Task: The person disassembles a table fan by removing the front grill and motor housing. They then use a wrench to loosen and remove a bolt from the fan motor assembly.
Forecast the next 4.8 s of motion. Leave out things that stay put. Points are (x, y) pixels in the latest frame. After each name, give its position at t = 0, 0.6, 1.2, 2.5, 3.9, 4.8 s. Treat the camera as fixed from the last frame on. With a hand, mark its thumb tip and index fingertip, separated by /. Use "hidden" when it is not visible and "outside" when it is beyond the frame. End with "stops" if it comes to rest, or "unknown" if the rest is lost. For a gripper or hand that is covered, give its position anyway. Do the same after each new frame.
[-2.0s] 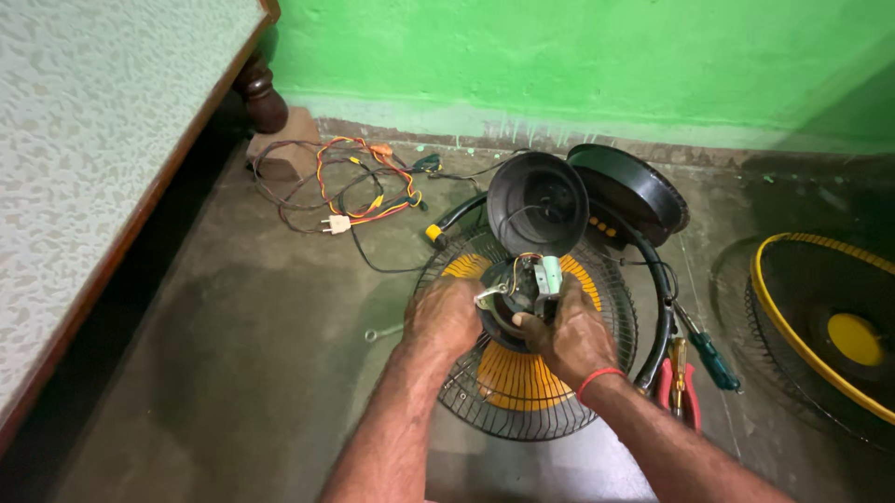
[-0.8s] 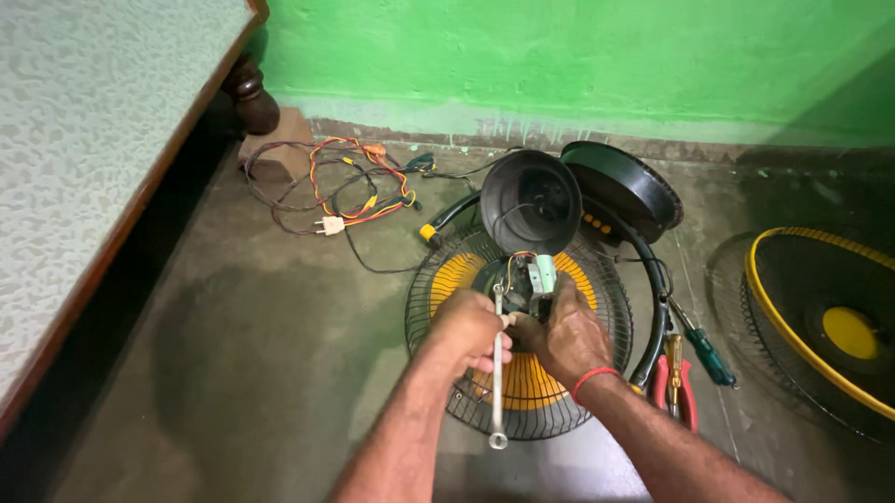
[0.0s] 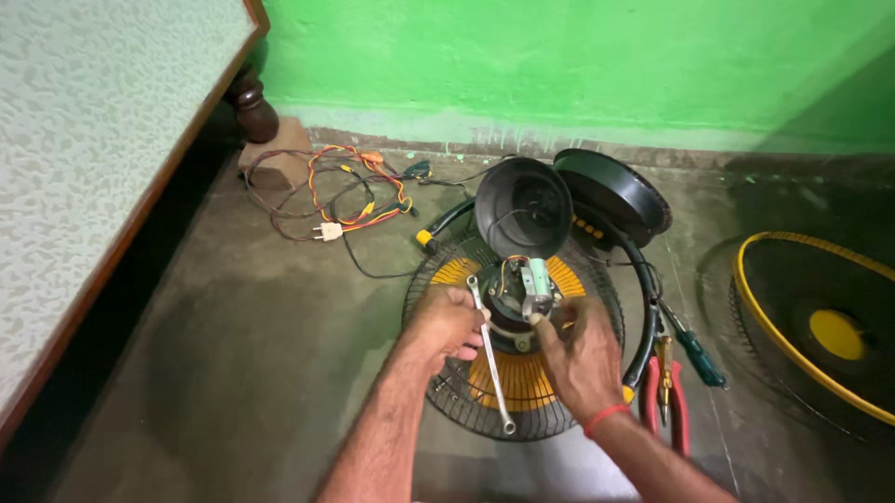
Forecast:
silver ring wrench: (491, 355) (548, 363) (572, 337) (549, 396) stops
left hand: (484, 316)/(486, 317) (481, 309)/(489, 306) (485, 291)/(497, 284) (482, 296)/(492, 289) stops
right hand: (539, 323)/(565, 306) (534, 358)/(527, 358) (564, 329)/(563, 321) (509, 331)/(552, 275) stops

